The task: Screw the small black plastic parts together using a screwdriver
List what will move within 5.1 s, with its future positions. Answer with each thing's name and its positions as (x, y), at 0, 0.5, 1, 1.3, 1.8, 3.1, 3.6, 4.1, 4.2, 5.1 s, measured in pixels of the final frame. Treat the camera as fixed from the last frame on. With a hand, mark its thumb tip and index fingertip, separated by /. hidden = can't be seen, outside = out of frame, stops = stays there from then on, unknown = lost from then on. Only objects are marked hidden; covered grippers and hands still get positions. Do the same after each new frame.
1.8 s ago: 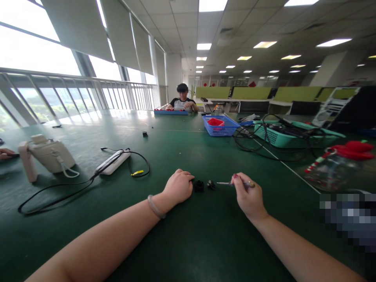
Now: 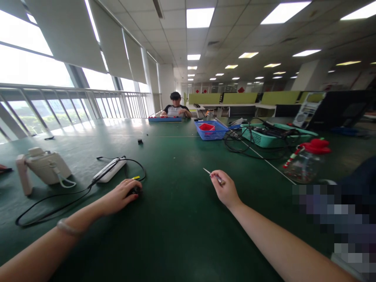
black plastic housing: (134, 190) (126, 193) stops
small black plastic insert: (157, 190) (124, 173) (123, 184) hidden hidden hidden hidden hidden hidden hidden
left hand: (138, 195)/(142, 188) (128, 176)/(129, 168) (126, 185)/(131, 178) (128, 190)/(133, 183) (126, 190)/(132, 184) (124, 196)/(129, 187) (130, 188)/(135, 179) (135, 192)/(141, 185) (136, 192)/(141, 186) (133, 195)/(139, 182)
right hand: (212, 176)/(210, 178) (216, 172)/(215, 176) (220, 171)/(218, 175) (219, 172)/(217, 176) (218, 172)/(217, 177) (216, 174)/(215, 178) stops

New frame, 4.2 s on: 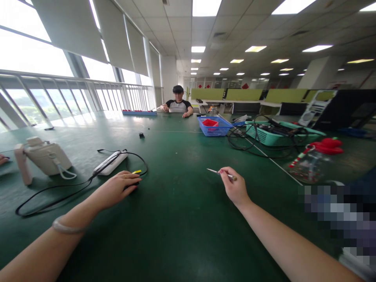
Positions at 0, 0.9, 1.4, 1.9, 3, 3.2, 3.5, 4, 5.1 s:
small silver screwdriver: (222, 173) (222, 173) (221, 173) (221, 174) (212, 204) (210, 207) (211, 203) (210, 204) (211, 201)
black plastic housing: (129, 187) (131, 186) (131, 186) (131, 188) (197, 184) stops
left hand: (138, 186)/(143, 180) (135, 189)/(141, 176) (136, 189)/(142, 178) (133, 191)/(141, 180) (199, 190)/(199, 168) (200, 190)/(202, 177) (200, 190)/(204, 177) (201, 188)/(204, 176) (200, 186)/(201, 175)
right hand: (221, 172)/(219, 176) (220, 172)/(219, 176) (220, 172)/(219, 177) (220, 173)/(218, 177) (205, 202)/(207, 205) (202, 207)/(205, 208) (204, 202)/(206, 205) (201, 206)/(205, 205) (203, 199)/(206, 203)

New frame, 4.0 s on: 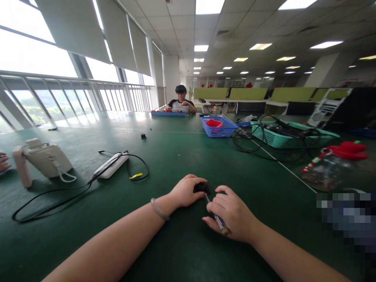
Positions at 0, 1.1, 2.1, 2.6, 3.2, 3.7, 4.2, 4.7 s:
small silver screwdriver: (216, 214) (216, 210) (216, 202) (223, 192) (229, 179) (226, 188) stops
right hand: (206, 216)/(210, 214) (208, 207)/(211, 212) (210, 201)/(211, 205) (216, 189)/(216, 194) (227, 176)/(225, 179) (223, 184)/(220, 191) (222, 184)/(221, 193) (221, 187)/(219, 193)

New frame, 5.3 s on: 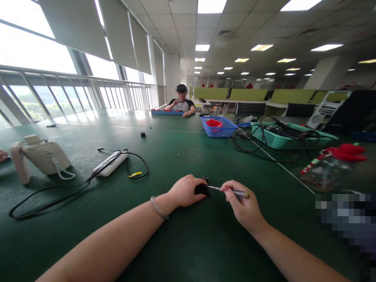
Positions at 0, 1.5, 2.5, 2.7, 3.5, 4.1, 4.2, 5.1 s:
small silver screwdriver: (228, 190) (223, 183) (229, 180) (230, 180) (229, 181) stops
black plastic housing: (201, 190) (200, 185) (207, 200) (218, 211) (129, 189) (123, 191) stops
small black plastic insert: (206, 180) (206, 180) (212, 200) (222, 211) hidden hidden hidden hidden
left hand: (206, 197)/(206, 184) (206, 188)/(204, 180) (218, 210)/(215, 198) (226, 221)/(225, 206) (134, 189)/(137, 186) (125, 177)/(127, 174) stops
right hand: (223, 188)/(221, 193) (221, 183)/(217, 181) (233, 174)/(227, 178) (232, 174)/(226, 178) (231, 175)/(224, 181) stops

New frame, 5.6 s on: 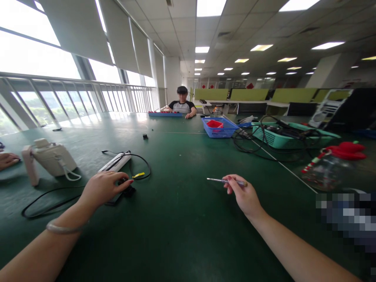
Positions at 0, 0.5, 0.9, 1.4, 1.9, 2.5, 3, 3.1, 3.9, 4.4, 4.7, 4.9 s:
left hand: (131, 181)/(127, 180) (134, 187)/(135, 183) (133, 189)/(133, 185) (134, 185)/(133, 187) (133, 187)/(134, 186) (132, 187)/(133, 186) (130, 189)/(134, 182) (129, 188)/(136, 182) (128, 189)/(134, 181) (128, 188)/(130, 178) (123, 193)/(119, 182) (117, 192)/(117, 181)

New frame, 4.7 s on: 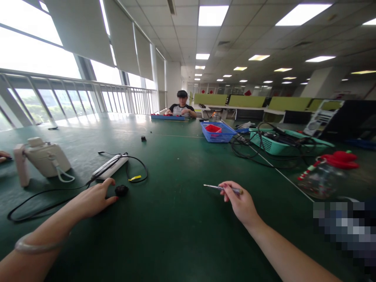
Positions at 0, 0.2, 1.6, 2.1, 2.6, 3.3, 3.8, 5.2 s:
small silver screwdriver: (223, 188) (223, 188) (224, 188) (223, 189) (223, 189) (223, 189) (220, 191) (211, 209)
black plastic housing: (121, 190) (121, 190) (123, 188) (123, 190) (122, 190) (121, 191) (174, 203) (197, 187)
left hand: (117, 197)/(115, 186) (111, 196)/(112, 184) (128, 192)/(133, 182) (128, 193)/(137, 185) (127, 193)/(135, 184) (124, 196)/(131, 182) (174, 206)/(179, 196) (199, 191)/(202, 183)
right hand: (224, 185)/(219, 189) (224, 185)/(219, 189) (224, 185)/(219, 190) (224, 186)/(218, 190) (224, 186)/(218, 190) (224, 186)/(218, 190) (219, 192)/(214, 192) (205, 210)/(205, 211)

